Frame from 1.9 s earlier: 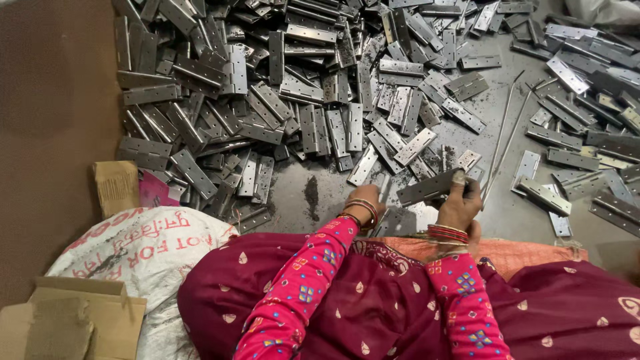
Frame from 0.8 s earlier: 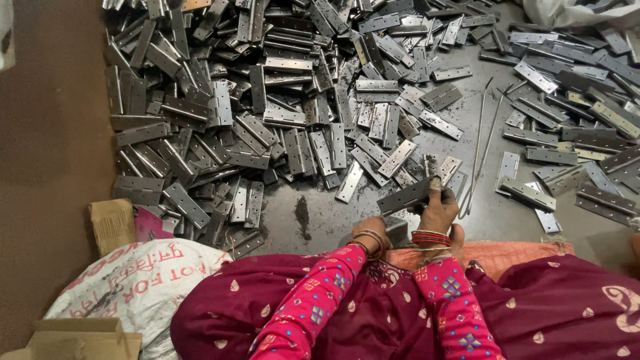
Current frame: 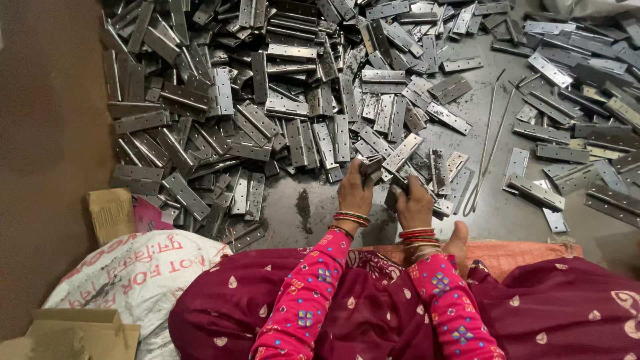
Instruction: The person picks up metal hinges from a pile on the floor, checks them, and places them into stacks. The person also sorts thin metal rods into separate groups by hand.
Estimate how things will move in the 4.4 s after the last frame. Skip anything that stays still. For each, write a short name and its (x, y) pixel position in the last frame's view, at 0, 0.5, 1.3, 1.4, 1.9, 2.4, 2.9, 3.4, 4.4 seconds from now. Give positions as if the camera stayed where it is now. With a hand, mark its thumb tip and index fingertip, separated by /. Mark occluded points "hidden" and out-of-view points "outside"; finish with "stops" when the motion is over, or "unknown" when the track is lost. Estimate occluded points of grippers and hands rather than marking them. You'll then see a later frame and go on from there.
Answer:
dark steel hinge: (398, 190) (399, 190) (400, 188) (391, 194) (374, 180) (374, 171) (376, 172) (383, 157) (361, 171)
grey steel hinge: (371, 167) (357, 173) (347, 161) (347, 159) (337, 156) (346, 173) (352, 158) (339, 155) (342, 147)
left hand: (379, 172)/(365, 161) (366, 156)/(352, 161) (360, 151)/(353, 155) (360, 149)/(353, 151) (349, 145)/(338, 157) (356, 156)/(356, 162) (369, 159)/(364, 151) (354, 149)/(343, 151) (350, 141)/(359, 145)
right hand: (400, 187)/(407, 176) (405, 161)/(412, 157) (388, 181)/(403, 171) (382, 181)/(395, 174) (366, 183)/(375, 180) (373, 177)/(379, 172) (381, 169)/(377, 164) (397, 166)/(400, 156) (424, 162)/(441, 157)

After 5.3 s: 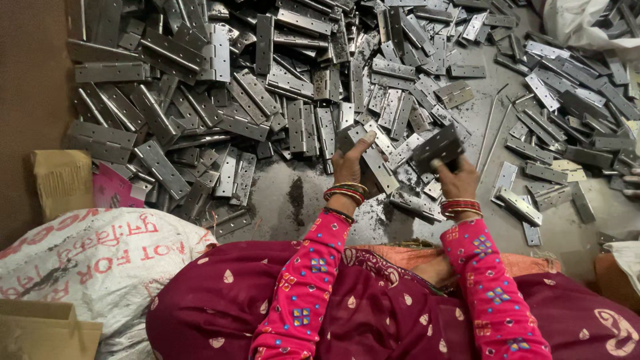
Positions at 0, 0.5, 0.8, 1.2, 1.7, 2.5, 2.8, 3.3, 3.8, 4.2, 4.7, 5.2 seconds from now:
greasy steel hinge: (437, 148) (421, 145) (415, 160) (412, 144) (368, 162) (371, 163) (369, 160) (369, 160) hidden hidden hidden hidden
shiny steel hinge: (403, 152) hidden hidden hidden (408, 152) (410, 161) (410, 138) (413, 136) (373, 142) (348, 133) (349, 136) (352, 137)
folded steel hinge: (416, 206) (416, 206) (416, 206) (416, 206) (416, 206) (416, 206) (416, 206) (416, 206) (416, 206) (404, 198) (389, 187) (410, 154)
left hand: (368, 135)/(361, 138) (367, 135)/(361, 137) (368, 137)/(361, 136) (378, 143)/(376, 144) (364, 139)/(356, 141) (366, 137)/(355, 143) (363, 138)/(346, 148) (362, 134)/(347, 143) (369, 137)/(365, 130) (339, 123)/(334, 118) (341, 123)/(336, 119) (342, 125)/(338, 126)
right hand: (432, 166)/(438, 165) (419, 157)/(421, 160) (421, 155)/(420, 157) (402, 140)/(404, 141) (399, 148)/(430, 142) (415, 149)/(433, 144) (410, 141)/(417, 128) (424, 137)/(425, 131) (409, 119)/(399, 122) (366, 172)/(377, 156) (384, 168)/(388, 162) (402, 152)/(410, 137)

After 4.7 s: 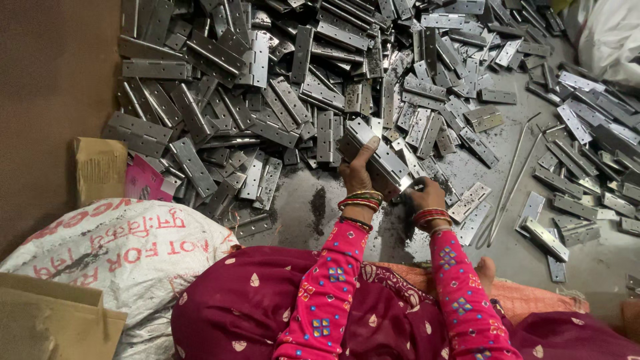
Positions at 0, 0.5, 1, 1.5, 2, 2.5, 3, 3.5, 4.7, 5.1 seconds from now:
folded steel hinge: (411, 208) (438, 178) (436, 182) (387, 159) hidden hidden hidden hidden hidden hidden
stack of steel hinges: hidden hidden hidden (380, 151) (421, 196) (612, 165) outside stops
speckled steel hinge: (469, 201) (469, 201) (469, 201) (469, 201) (469, 201) (469, 201) (469, 201) (476, 192) (466, 182) (424, 187)
left hand: (375, 142)/(368, 138) (375, 144)/(368, 144) (374, 147)/(357, 158) (385, 145)/(383, 139) (438, 185)/(421, 175) (444, 190)/(435, 187) (457, 206)/(439, 186) (453, 210)/(437, 186) (467, 194)/(445, 172) (433, 188)/(421, 180)
right hand: (407, 188)/(412, 182) (429, 175)/(439, 160) (441, 174)/(442, 165) (399, 206)/(398, 189) (424, 214)/(414, 204) (635, 154)/(617, 156) (498, 205)/(506, 210) (468, 202)/(492, 197) (471, 196)/(470, 188) (455, 216)/(455, 203)

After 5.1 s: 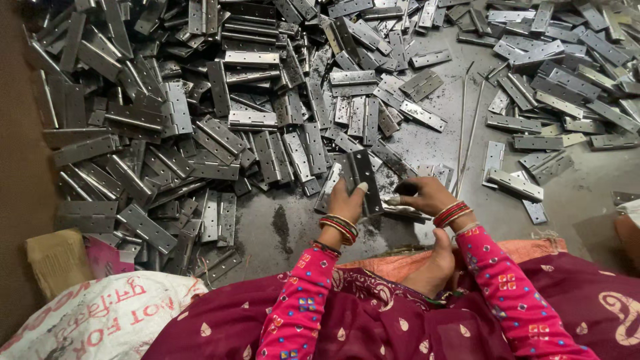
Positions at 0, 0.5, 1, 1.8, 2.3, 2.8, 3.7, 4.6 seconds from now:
speckled steel hinge: (362, 183) (342, 173) (327, 169) (358, 185) (351, 179) (347, 176) stops
bright steel hinge: (402, 207) (390, 205) (397, 192) (371, 195) (364, 189) (359, 188) hidden hidden
steel hinge: hidden hidden hidden (424, 192) (423, 190) (431, 161) (367, 192) (363, 191)
grey steel hinge: (441, 178) (441, 178) (441, 178) (441, 178) (441, 178) (441, 178) (439, 189) (425, 186)
left hand: (365, 183)/(355, 178) (350, 171)/(359, 172) (340, 166)/(341, 164) (379, 186)/(380, 182) (375, 180)/(372, 178) (371, 175)/(369, 175) (375, 183)/(369, 182) (371, 181)/(367, 179)
right hand: (397, 202)/(396, 189) (399, 220)/(400, 199) (393, 201)/(395, 188) (437, 145)/(436, 149) (429, 186)/(452, 189) (435, 163)/(437, 165) (432, 185)/(455, 186) (421, 184)/(432, 178)

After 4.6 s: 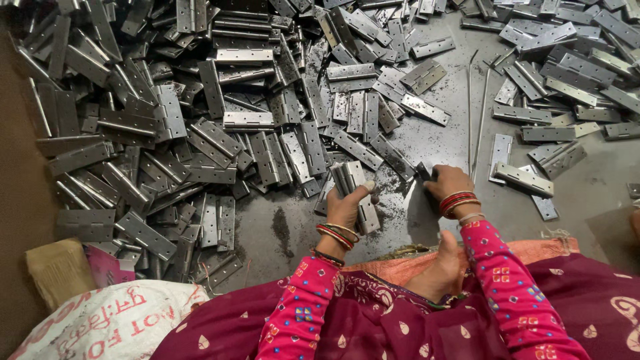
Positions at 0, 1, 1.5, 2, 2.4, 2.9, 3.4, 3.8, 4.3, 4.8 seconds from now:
speckled steel hinge: (342, 182) (336, 183) (331, 180) (332, 180) (331, 181) (329, 179) (323, 175) (302, 178) (309, 191) (312, 192)
grey steel hinge: (428, 184) (358, 192) (350, 185) (351, 183) (348, 186) (344, 185) hidden hidden hidden hidden
dark greasy hinge: (393, 158) (393, 158) (387, 158) (393, 155) (405, 133) (425, 128) (352, 180) (323, 177) (319, 185) (314, 183)
perforated steel hinge: (356, 149) (356, 149) (356, 149) (356, 149) (356, 149) (356, 149) (356, 149) (353, 146) (357, 143) (377, 119)
left hand: (370, 184)/(366, 182) (366, 184)/(354, 181) (359, 177)/(348, 177) (362, 178)/(350, 176) (360, 178)/(340, 184) (357, 176)/(339, 180) (348, 173)/(346, 172) (312, 162)/(327, 155) (302, 157)/(316, 154) (303, 156)/(319, 155)
right hand: (424, 182)/(436, 176) (403, 163)/(414, 159) (396, 173)/(408, 168) (399, 174)/(408, 152) (413, 143)/(416, 142) (419, 142)/(423, 136) (388, 153)/(393, 162) (361, 161)/(368, 144) (368, 141)/(369, 139) (385, 124)/(387, 125)

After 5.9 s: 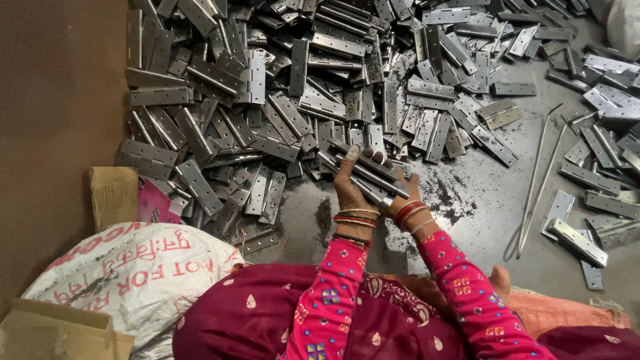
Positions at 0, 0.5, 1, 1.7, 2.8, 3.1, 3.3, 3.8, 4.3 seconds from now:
perforated steel hinge: (372, 168) (376, 173) (372, 171) (374, 172) (381, 175) stops
dull steel hinge: (400, 170) (404, 172) (522, 174) (483, 177) (413, 188) (410, 188) (418, 195) (450, 184) (485, 198)
left hand: (351, 150)/(367, 151) (359, 152)/(373, 156) (354, 153)/(361, 155) (357, 152)/(364, 154) (361, 152)/(368, 155) (366, 153)/(375, 156) stops
right hand: (376, 200)/(372, 182) (390, 211)/(387, 199) (512, 178)/(522, 179) (471, 187)/(484, 188) (402, 197)/(422, 188) (399, 193)/(417, 186) (415, 189)/(420, 187) (442, 189)/(448, 174) (481, 190)/(482, 202)

